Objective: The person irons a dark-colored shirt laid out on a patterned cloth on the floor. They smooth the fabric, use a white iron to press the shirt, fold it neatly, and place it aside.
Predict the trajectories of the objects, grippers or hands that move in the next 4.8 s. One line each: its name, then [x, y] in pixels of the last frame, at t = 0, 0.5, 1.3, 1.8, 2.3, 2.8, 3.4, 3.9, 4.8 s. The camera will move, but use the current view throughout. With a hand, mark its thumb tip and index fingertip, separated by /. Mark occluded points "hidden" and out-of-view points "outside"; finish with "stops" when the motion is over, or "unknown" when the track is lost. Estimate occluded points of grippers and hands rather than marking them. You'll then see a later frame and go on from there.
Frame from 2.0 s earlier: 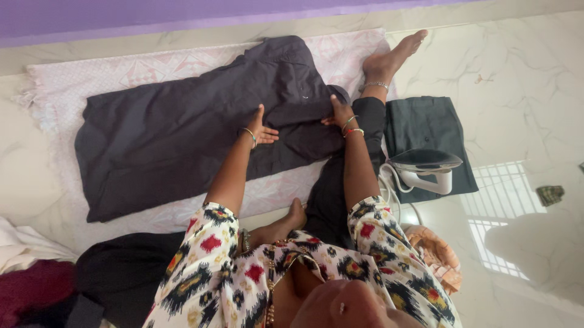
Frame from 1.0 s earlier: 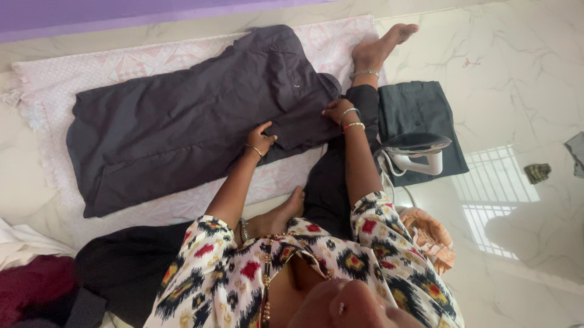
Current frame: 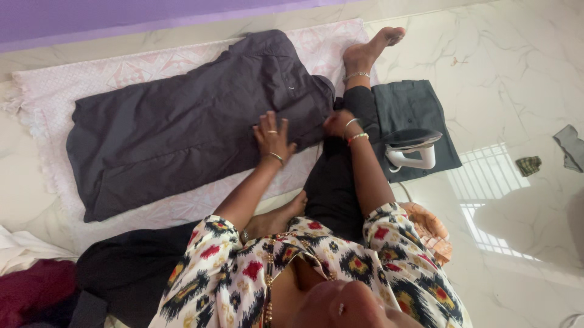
dark grey shirt: [201, 124] [198, 126] [206, 132] [205, 129] [209, 128] [211, 130] [214, 129] [216, 120] [212, 123]
white electric iron: [410, 148] [410, 148] [410, 148] [410, 148] [410, 148] [410, 148] [410, 148] [410, 148] [402, 132]
left hand: [293, 146]/[283, 120] [291, 119]/[286, 117] [295, 127]/[293, 118] [305, 156]/[305, 138] [250, 167]/[240, 145] [165, 169]/[144, 157] [166, 165]/[140, 156] [145, 159]/[112, 159] [146, 160]/[139, 160]
right hand: [321, 130]/[319, 126] [313, 121]/[317, 122] [335, 107]/[347, 112] [284, 128]/[283, 117] [281, 131]/[297, 113] [278, 134]/[296, 115] [281, 132]/[296, 116] [363, 133]/[367, 126] [409, 132]/[422, 129]

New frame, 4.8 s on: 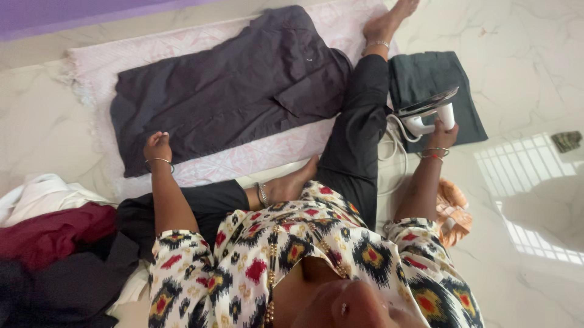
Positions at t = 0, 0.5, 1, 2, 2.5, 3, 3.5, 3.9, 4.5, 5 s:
dark grey shirt: [231, 96] [231, 96] [231, 96] [238, 110] [235, 106] [233, 102] [234, 97] stops
white electric iron: [428, 111] [403, 82] [266, 91] [215, 111] [184, 104] [182, 106] [163, 95] [161, 97] [156, 82] [151, 83]
left hand: [166, 130]/[160, 130] [129, 138]/[126, 137] [136, 138]/[129, 138] [98, 87]/[87, 89] [74, 78]/[55, 76] [90, 124]/[75, 120] [104, 117]/[96, 118] [107, 118]/[100, 118] [113, 118]/[95, 108] [110, 124]/[106, 128]
right hand: [436, 112]/[450, 109] [404, 82]/[419, 82] [250, 90]/[247, 76] [190, 118]/[194, 102] [157, 112]/[159, 95] [160, 120]/[161, 102] [131, 97]/[139, 80] [139, 107]/[139, 92] [127, 77]/[132, 55] [126, 83]/[127, 69]

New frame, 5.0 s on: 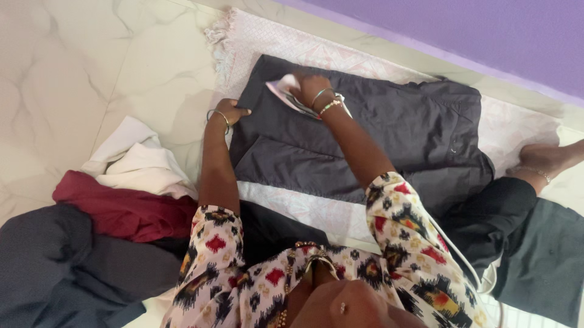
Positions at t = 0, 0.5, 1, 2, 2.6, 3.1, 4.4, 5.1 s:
dark grey shirt: [358, 136] [358, 134] [360, 132] [358, 134] [360, 123] [362, 135] stops
white electric iron: [301, 95] [294, 98] [291, 76] [271, 112] [298, 114] [328, 123] [349, 101] [367, 131]
left hand: [250, 112]/[243, 113] [248, 114]/[241, 112] [243, 114]/[237, 113] [242, 128]/[233, 120] [239, 110]/[226, 114] [301, 129]/[290, 111] [316, 149]/[305, 126] [314, 145]/[303, 123]
right hand: [289, 89]/[294, 78] [285, 101]/[283, 88] [279, 67]/[291, 57] [254, 107]/[263, 95] [283, 112]/[288, 101] [318, 117]/[323, 108] [340, 86]/[353, 79] [356, 121]/[355, 98]

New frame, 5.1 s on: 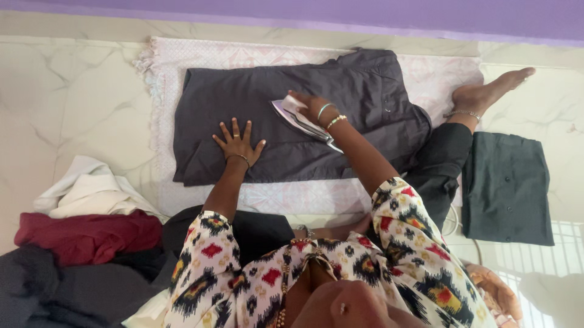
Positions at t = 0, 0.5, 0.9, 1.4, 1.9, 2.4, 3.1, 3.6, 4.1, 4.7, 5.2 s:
dark grey shirt: [299, 122] [299, 122] [299, 122] [299, 122] [299, 122] [299, 122] [299, 122] [292, 126] [295, 122] [283, 122] [283, 122]
white electric iron: [305, 118] [310, 87] [311, 85] [330, 108] [326, 100] [325, 99] [324, 104] [324, 104] [324, 104] [309, 101] [310, 103]
left hand: [263, 141]/[248, 122] [263, 143]/[248, 123] [262, 142]/[247, 122] [260, 142]/[245, 123] [260, 143]/[245, 123] [260, 141]/[246, 123] [284, 167]/[262, 140] [277, 170]/[253, 146] [275, 168]/[248, 150] [287, 159]/[269, 138] [286, 159]/[269, 139]
right hand: [297, 109]/[290, 87] [309, 76]/[306, 56] [309, 73]/[307, 53] [329, 97]/[335, 76] [323, 84]/[336, 65] [326, 86]/[331, 71] [348, 120]/[351, 103] [383, 157]/[382, 147] [380, 136]/[382, 134] [311, 104]/[317, 98] [301, 91]/[309, 80]

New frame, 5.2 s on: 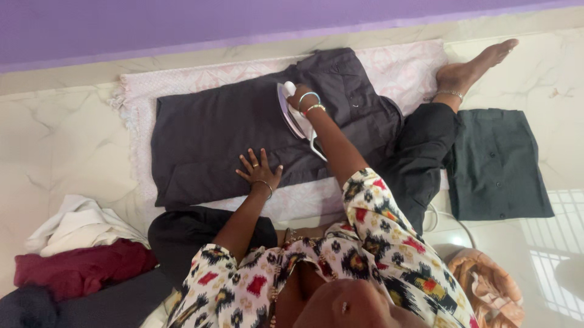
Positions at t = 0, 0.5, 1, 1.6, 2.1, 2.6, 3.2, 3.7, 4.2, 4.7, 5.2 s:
dark grey shirt: [274, 131] [274, 131] [274, 131] [274, 131] [274, 131] [274, 131] [274, 131] [274, 131] [267, 135] [268, 134] [264, 145]
white electric iron: [297, 110] [398, 86] [440, 83] [443, 81] [437, 78] [437, 77] [432, 81] stops
left hand: [281, 168]/[261, 150] [280, 166]/[261, 149] [280, 167]/[261, 150] [280, 168]/[261, 151] [280, 168]/[262, 151] [279, 167]/[261, 150] [280, 167]/[261, 150] [288, 167]/[275, 146] [305, 180]/[299, 158] [306, 180]/[299, 158] [304, 175]/[297, 153]
right hand: [286, 99]/[293, 87] [409, 92]/[415, 86] [441, 88]/[451, 86] [440, 89]/[446, 89] [518, 61]/[521, 62] [464, 51]/[526, 51] [461, 89]/[479, 93] [359, 112]/[364, 107] [347, 67]/[367, 59] [342, 61]/[350, 71] [345, 138]/[343, 136]

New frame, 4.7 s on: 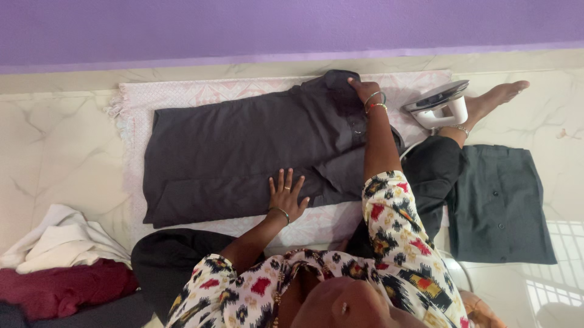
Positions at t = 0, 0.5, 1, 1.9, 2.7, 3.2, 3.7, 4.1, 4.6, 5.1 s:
dark grey shirt: [270, 150] [266, 162] [268, 163] [263, 164] [271, 166] [269, 174] stops
left hand: [307, 198]/[301, 175] [306, 192]/[299, 170] [307, 196]/[301, 173] [288, 174]/[275, 155] [181, 154]/[195, 153] [178, 150]/[183, 156] [164, 157]/[155, 157] [161, 166]/[138, 156] [168, 167]/[162, 151] [171, 170]/[165, 156]
right hand: [346, 80]/[354, 90] [348, 156]/[345, 154] [310, 145]/[313, 129] [317, 140]/[319, 130] [348, 156]/[348, 155] [380, 184]/[374, 180] [371, 177]/[371, 171] [368, 146]/[373, 145] [377, 131]/[381, 128] [372, 134]/[386, 115]

